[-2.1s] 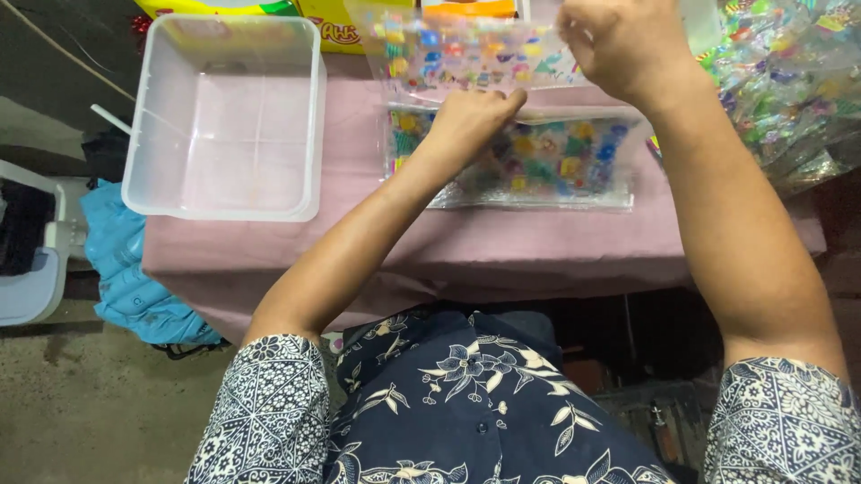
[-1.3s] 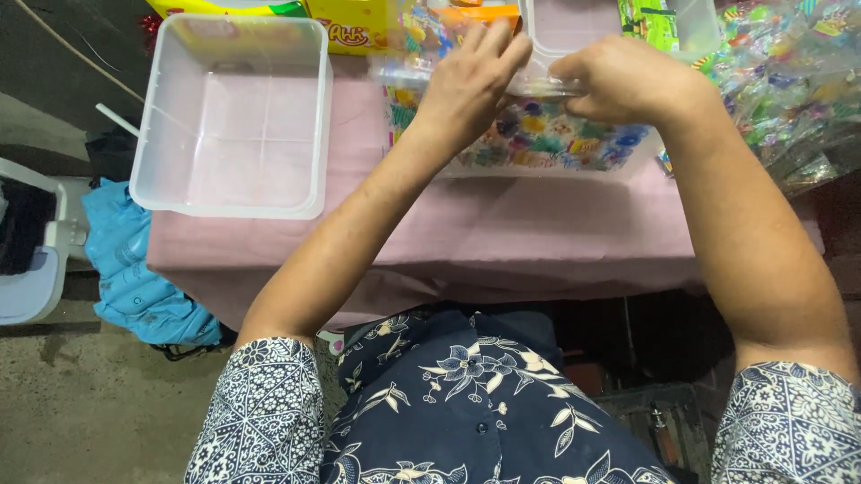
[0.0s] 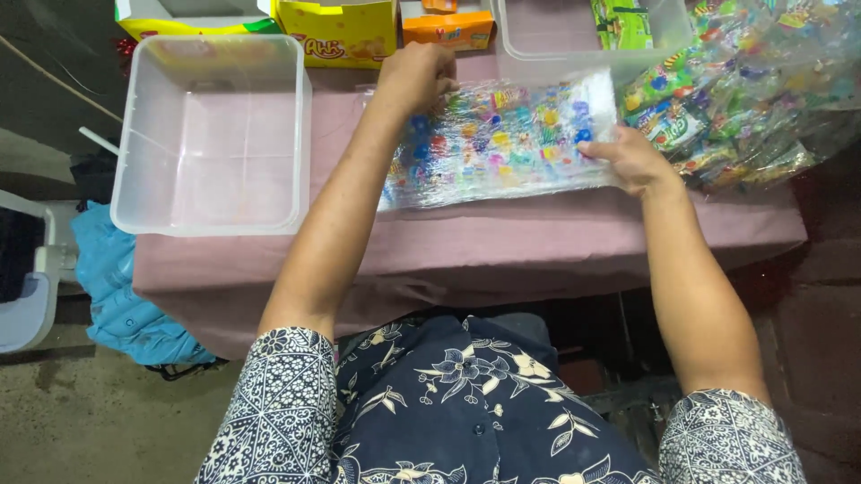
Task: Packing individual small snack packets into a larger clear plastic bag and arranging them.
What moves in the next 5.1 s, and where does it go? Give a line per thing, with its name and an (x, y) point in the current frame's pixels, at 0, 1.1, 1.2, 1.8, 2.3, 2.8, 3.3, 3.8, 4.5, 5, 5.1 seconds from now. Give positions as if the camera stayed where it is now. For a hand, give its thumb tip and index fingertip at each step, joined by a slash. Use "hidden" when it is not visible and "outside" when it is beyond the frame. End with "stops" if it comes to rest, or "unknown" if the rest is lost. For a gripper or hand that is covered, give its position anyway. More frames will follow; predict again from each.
clear balloon-print plastic bag: (495, 132) (495, 100) (495, 99) (509, 81) (589, 52) (523, 54) (502, 40) (489, 33) (501, 26) stops
left hand: (456, 86)/(448, 81) (449, 31)/(437, 41) (447, 28)/(437, 41) (462, 35)/(447, 35) (489, 60)/(469, 43) (480, 78)/(482, 20) (454, 97)/(443, 49) (443, 98)/(427, 66) (467, 124)/(454, 67) (454, 103)/(441, 90) (464, 112)/(445, 80)
right hand: (579, 144)/(585, 134) (618, 83)/(614, 105) (621, 81)/(615, 105) (629, 79)/(632, 81) (643, 90)/(635, 78) (559, 112)/(589, 89) (528, 107)/(535, 98) (518, 135)/(516, 105) (535, 109)/(534, 106) (528, 121)/(537, 95) (532, 122)/(541, 97)

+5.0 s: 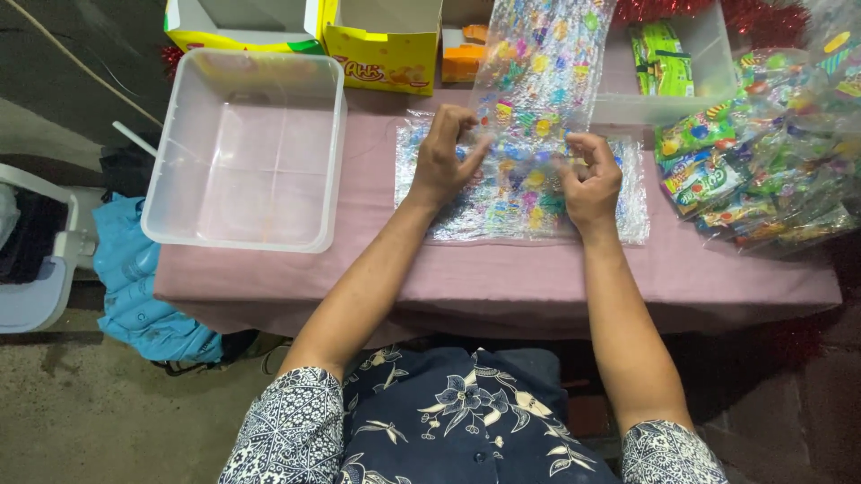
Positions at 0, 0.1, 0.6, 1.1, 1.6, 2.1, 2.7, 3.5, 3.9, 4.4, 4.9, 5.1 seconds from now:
left hand: (489, 138)/(477, 124) (499, 147)/(483, 116) (480, 130)/(469, 113) (479, 137)/(466, 125) (475, 132)/(467, 142) (472, 146)/(465, 129) (459, 130)/(457, 121) (460, 121)/(467, 134) (470, 126)/(469, 139) (476, 132)/(473, 120) (477, 135)/(477, 130) (474, 129)/(476, 127)
right hand: (561, 160)/(572, 135) (564, 161)/(577, 138) (557, 164)/(576, 125) (555, 157)/(561, 138) (571, 144)/(562, 162) (547, 158)/(556, 153) (565, 148)/(568, 140) (558, 152)/(571, 140) (559, 155)/(600, 122) (557, 155)/(563, 143) (568, 152)/(572, 142) (565, 161)/(567, 144)

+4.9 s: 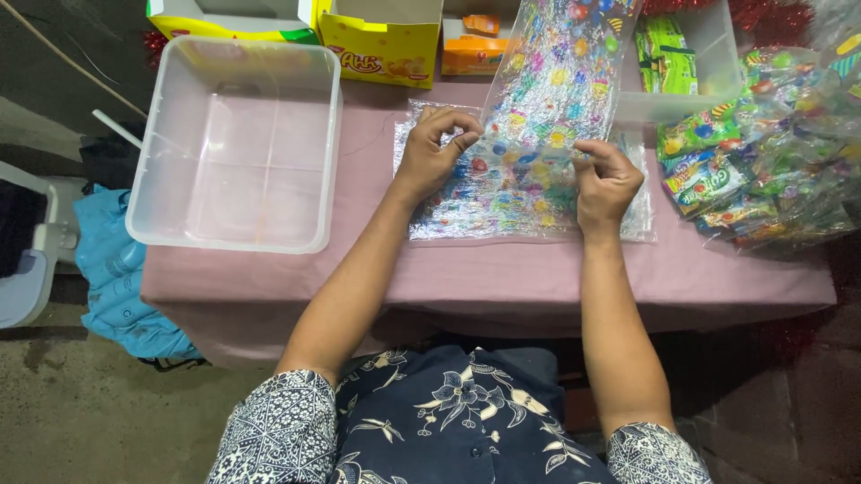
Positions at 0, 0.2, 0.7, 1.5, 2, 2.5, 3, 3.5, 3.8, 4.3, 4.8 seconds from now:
left hand: (482, 133)/(482, 128) (479, 127)/(481, 125) (467, 121)/(477, 122) (478, 151)/(473, 112) (470, 130)/(446, 107) (473, 140)/(456, 115) (469, 129)/(469, 131) (466, 132)/(464, 129) (457, 134)/(454, 125) (457, 133)/(447, 124) (460, 132)/(452, 119)
right hand: (573, 151)/(578, 141) (570, 160)/(573, 143) (581, 142)/(573, 155) (602, 143)/(585, 159) (558, 151)/(567, 151) (573, 146)/(570, 152) (574, 145)/(565, 159) (558, 151)/(572, 145) (556, 151)/(566, 149) (560, 151)/(561, 167) (556, 153)/(562, 163)

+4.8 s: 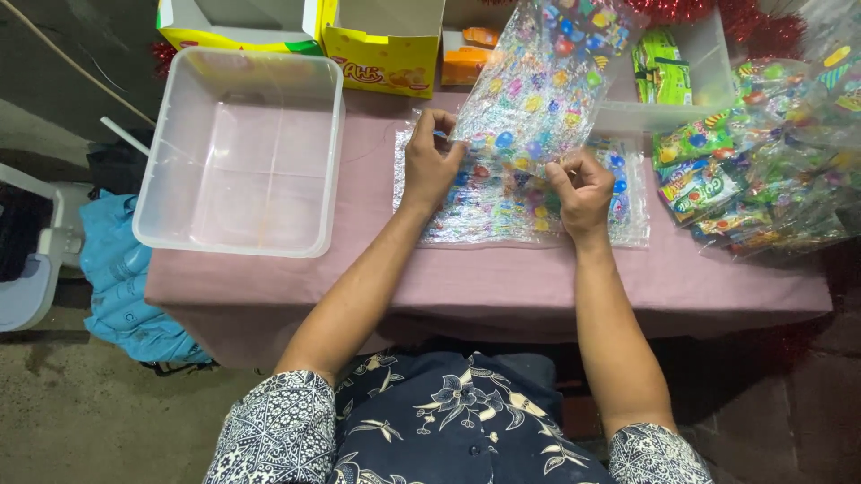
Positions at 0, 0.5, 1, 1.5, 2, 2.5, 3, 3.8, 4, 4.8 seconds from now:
clear balloon-print plastic bag: (541, 83) (510, 59) (511, 82) (485, 74) (498, 75) (524, 68) (526, 73) (517, 73) (524, 72) (526, 65)
left hand: (459, 141)/(451, 128) (438, 137)/(433, 136) (457, 118)/(447, 85) (442, 112)/(417, 70) (445, 116)/(415, 65) (463, 143)/(450, 98) (455, 135)/(456, 131) (450, 133)/(449, 127) (452, 139)/(447, 131) (457, 148)/(450, 142)
right hand: (554, 162)/(559, 172) (561, 136)/(559, 137) (575, 145)/(553, 164) (547, 157)/(556, 166) (545, 153)/(551, 164) (554, 147)/(558, 162) (555, 143)/(558, 156) (551, 147)/(554, 153) (545, 147)/(550, 162) (550, 147)/(556, 157)

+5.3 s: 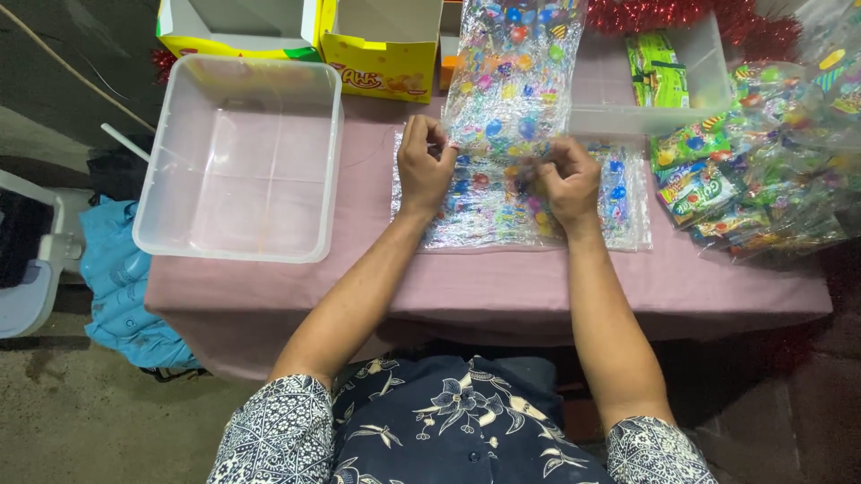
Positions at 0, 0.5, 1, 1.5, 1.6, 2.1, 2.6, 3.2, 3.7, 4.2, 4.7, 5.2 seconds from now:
clear balloon-print plastic bag: (515, 74) (524, 74) (518, 71) (526, 67) (527, 62) (439, 28) (423, 6) (421, 14) (421, 18) (422, 15) (423, 12) (415, 11)
left hand: (446, 148)/(441, 144) (453, 140)/(452, 136) (450, 147)/(445, 141) (455, 130)/(453, 141) (455, 127)/(453, 139) (375, 99)/(370, 101) (381, 105)/(368, 92) (377, 110)/(379, 98) (384, 112)/(374, 98) (377, 108)/(370, 96) (377, 113)/(375, 99) (386, 119)/(376, 108)
right hand: (533, 159)/(540, 154) (560, 143)/(555, 164) (551, 145)/(551, 162) (549, 150)/(561, 169) (548, 148)/(560, 167) (490, 85)/(508, 100) (461, 97)/(470, 77) (467, 92)/(476, 91) (464, 93)/(469, 92) (459, 93)/(466, 92) (461, 89)/(462, 82) (463, 79)/(460, 79)

